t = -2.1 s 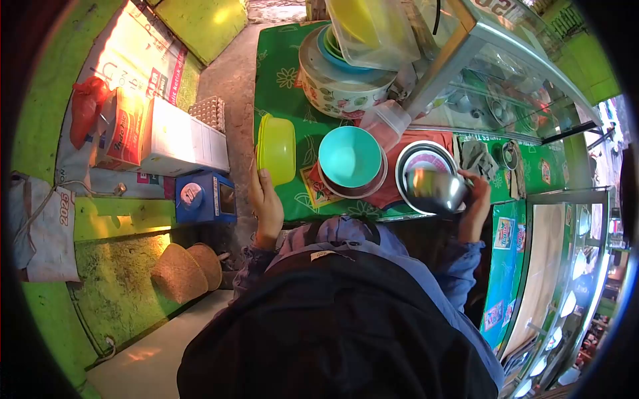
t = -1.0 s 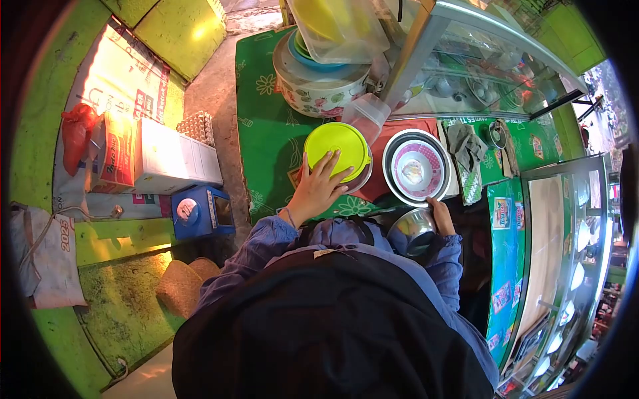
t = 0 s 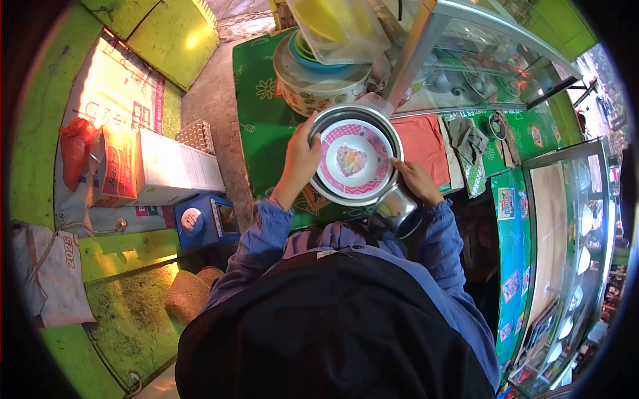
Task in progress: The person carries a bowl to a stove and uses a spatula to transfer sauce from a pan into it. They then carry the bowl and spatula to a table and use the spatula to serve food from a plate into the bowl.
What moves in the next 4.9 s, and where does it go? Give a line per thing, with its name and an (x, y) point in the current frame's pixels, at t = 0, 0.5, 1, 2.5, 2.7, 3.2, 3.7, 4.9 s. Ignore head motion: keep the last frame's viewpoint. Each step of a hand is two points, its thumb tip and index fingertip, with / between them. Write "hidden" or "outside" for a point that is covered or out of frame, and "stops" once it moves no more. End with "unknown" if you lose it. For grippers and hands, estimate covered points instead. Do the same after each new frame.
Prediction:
small steel bowl: (396, 210) (399, 211) (497, 263) outside outside outside outside outside
stack of bowls with pink patterned bowl: (352, 157) (343, 140) (434, 183) hidden hidden hidden hidden hidden
left hand: (320, 135)/(316, 113) (309, 114)/(308, 100) (471, 256)/(466, 250) outside outside outside outside outside
right hand: (395, 159)/(393, 177) (409, 162)/(405, 183) (478, 289)/(483, 285) outside outside outside outside outside

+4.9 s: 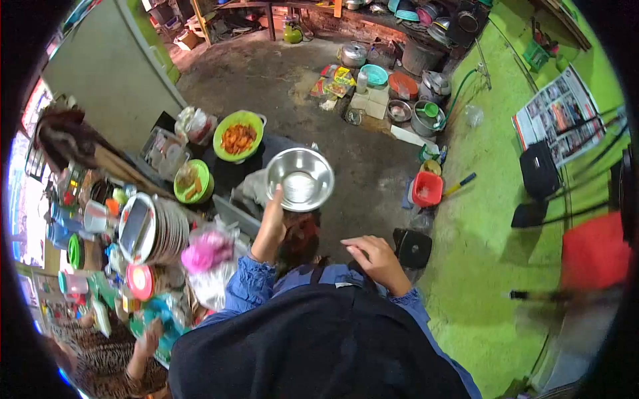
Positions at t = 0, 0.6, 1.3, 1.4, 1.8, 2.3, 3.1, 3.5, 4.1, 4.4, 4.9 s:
small steel bowl: (299, 180) (260, 45) outside outside outside outside outside outside stops
left hand: (283, 171)/(299, 177) (264, 45)/(253, 54) outside outside outside outside outside outside stops
right hand: (356, 234)/(353, 227) (411, 70)/(412, 71) (323, 24)/(325, 28) (315, 19)/(317, 21) outside outside outside outside outside outside outside

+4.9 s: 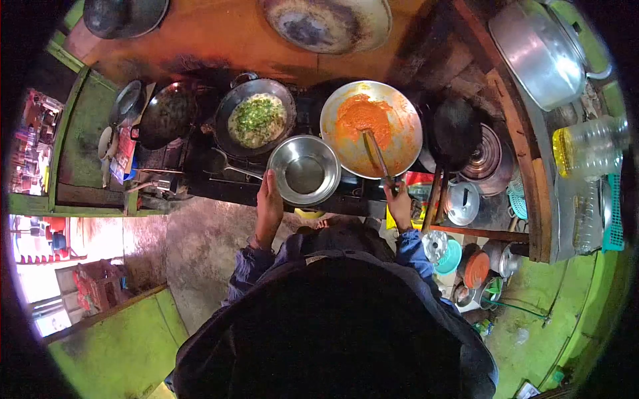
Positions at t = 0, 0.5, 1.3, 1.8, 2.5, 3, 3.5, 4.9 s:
small steel bowl: (305, 171) (320, 141) (370, 120) (367, 124) (363, 124) (364, 128) (359, 133) (312, 152)
long metal spatula: (378, 158) (392, 144) (405, 140) (398, 148) (390, 153) (387, 160) (390, 156) (382, 149)
left hand: (269, 170)/(274, 167) (294, 144)/(297, 138) (351, 118)/(350, 119) (344, 125)/(344, 130) (341, 133)/(345, 128) (342, 136)/(345, 129) (340, 139)/(343, 132) (292, 168)/(294, 157)
right hand: (385, 186)/(393, 186) (406, 192)/(412, 189) (436, 209)/(444, 201) (426, 221)/(434, 209) (415, 225)/(422, 214) (411, 230)/(418, 220) (411, 224)/(414, 224) (395, 185)/(400, 180)

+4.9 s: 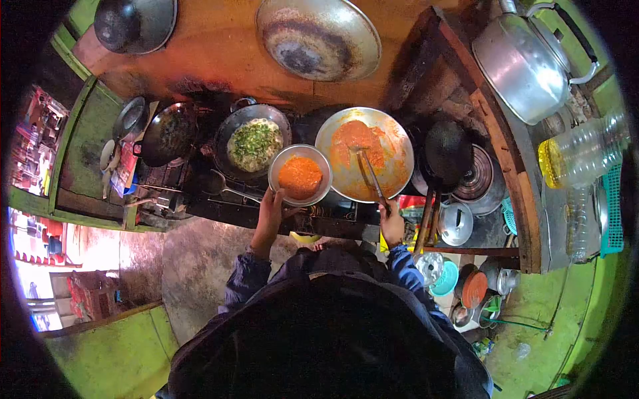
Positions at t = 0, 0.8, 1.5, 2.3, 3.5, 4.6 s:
small steel bowl: (300, 175) (345, 144) (350, 132) (349, 140) (297, 160) (323, 152)
long metal spatula: (369, 172) (381, 166) (382, 159) (387, 165) (404, 166) (390, 157)
left hand: (281, 189)/(283, 179) (330, 154)/(328, 142) (333, 144)/(333, 130) (332, 152)/(330, 138) (279, 175)/(278, 162) (312, 163)/(309, 151)
right hand: (382, 206)/(387, 201) (410, 234)/(417, 221) (404, 236)/(412, 220) (398, 232)/(405, 227) (428, 194)/(430, 185) (422, 201)/(424, 210)

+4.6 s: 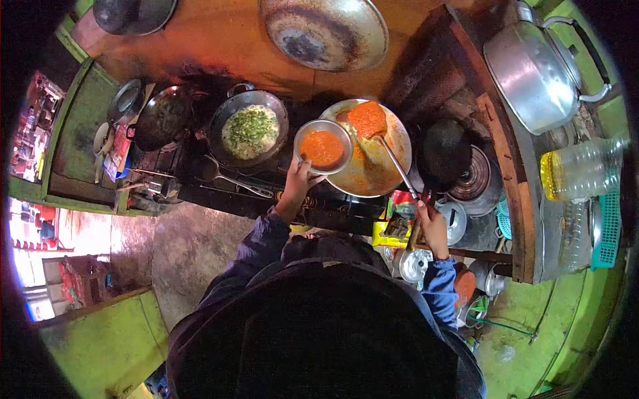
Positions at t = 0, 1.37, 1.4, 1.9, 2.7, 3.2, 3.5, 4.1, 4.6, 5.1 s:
small steel bowl: (323, 148) (337, 133) (337, 134) (331, 144) (290, 164) (285, 172) (281, 174) (283, 168) (280, 172) (281, 165)
long metal spatula: (390, 156) (378, 158) (378, 159) (405, 148) (390, 165) (413, 176) (381, 163) (398, 182) (372, 188) (358, 164)
left hand: (310, 158)/(308, 145) (322, 147)/(319, 131) (323, 147)/(320, 131) (312, 157)/(310, 143) (275, 184)/(271, 166) (271, 191)/(265, 173) (266, 195)/(259, 176) (269, 190)/(262, 171) (266, 193)/(257, 174) (266, 187)/(258, 168)
right hand: (421, 203)/(421, 212) (400, 223)/(409, 225) (400, 224)/(408, 225) (406, 220)/(404, 227) (392, 219)/(394, 217) (434, 180)/(441, 177) (410, 165)/(417, 166) (424, 179)/(424, 175) (405, 197)/(406, 194) (379, 184)/(383, 184)

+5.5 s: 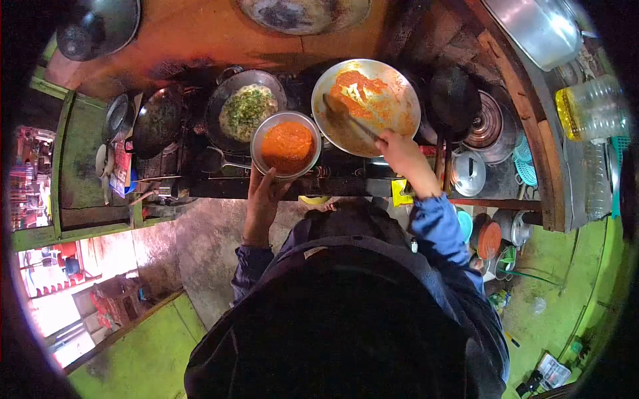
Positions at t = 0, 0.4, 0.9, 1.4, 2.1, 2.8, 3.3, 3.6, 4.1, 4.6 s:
long metal spatula: (356, 122) (352, 114) (355, 118) (367, 138) (388, 141) (421, 131) (434, 131) (407, 107) (417, 103) (421, 75)
right hand: (379, 145)/(386, 144) (364, 137)/(370, 134) (376, 135)/(381, 131) (392, 152)/(398, 153) (412, 148)/(416, 142) (444, 127)/(447, 115) (454, 125)/(454, 122) (438, 122)/(436, 113) (452, 123)/(447, 113) (459, 94)/(450, 82)

